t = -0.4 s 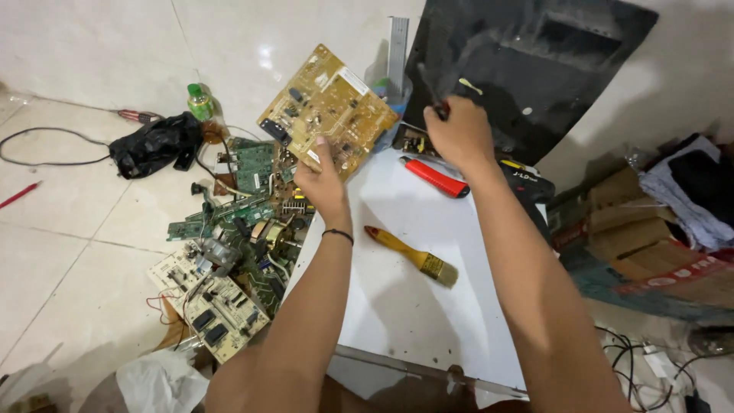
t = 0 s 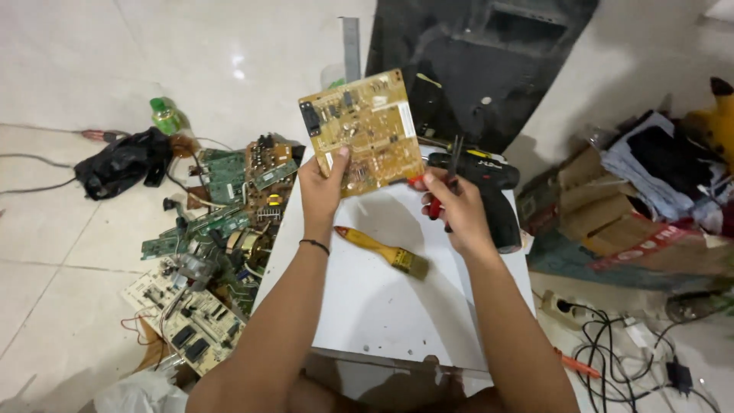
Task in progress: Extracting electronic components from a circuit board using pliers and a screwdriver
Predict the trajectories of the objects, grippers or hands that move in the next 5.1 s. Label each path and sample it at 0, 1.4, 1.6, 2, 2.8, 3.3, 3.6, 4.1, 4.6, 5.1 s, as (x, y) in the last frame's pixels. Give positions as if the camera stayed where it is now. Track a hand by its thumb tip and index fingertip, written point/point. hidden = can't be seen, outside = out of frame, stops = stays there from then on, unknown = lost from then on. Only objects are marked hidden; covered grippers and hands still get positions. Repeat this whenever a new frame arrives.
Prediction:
yellow-brown circuit board: (361, 133) (381, 142) (380, 133) (379, 143) (377, 138) (380, 139) (373, 133) (368, 133) (274, 136) (263, 143)
red-handled needle-nose pliers: (448, 184) (456, 187) (447, 194) (427, 199) (412, 200) (413, 206) (414, 209) (420, 204) (415, 192) (371, 103)
left hand: (349, 150)/(345, 168) (388, 182)/(369, 164) (387, 170)/(371, 156) (385, 170)/(369, 154) (392, 177)/(385, 163) (398, 182)/(383, 158) (390, 175)/(377, 156) (386, 175)/(373, 156) (306, 157)/(301, 161) (294, 164)/(288, 166)
right hand: (428, 178)/(425, 176) (433, 200)/(444, 185) (433, 190)/(435, 181) (422, 206)/(426, 194) (411, 208)/(420, 212) (407, 210)/(415, 225) (401, 214)/(408, 236) (405, 209)/(424, 232) (400, 200)/(414, 218) (372, 117)/(392, 113)

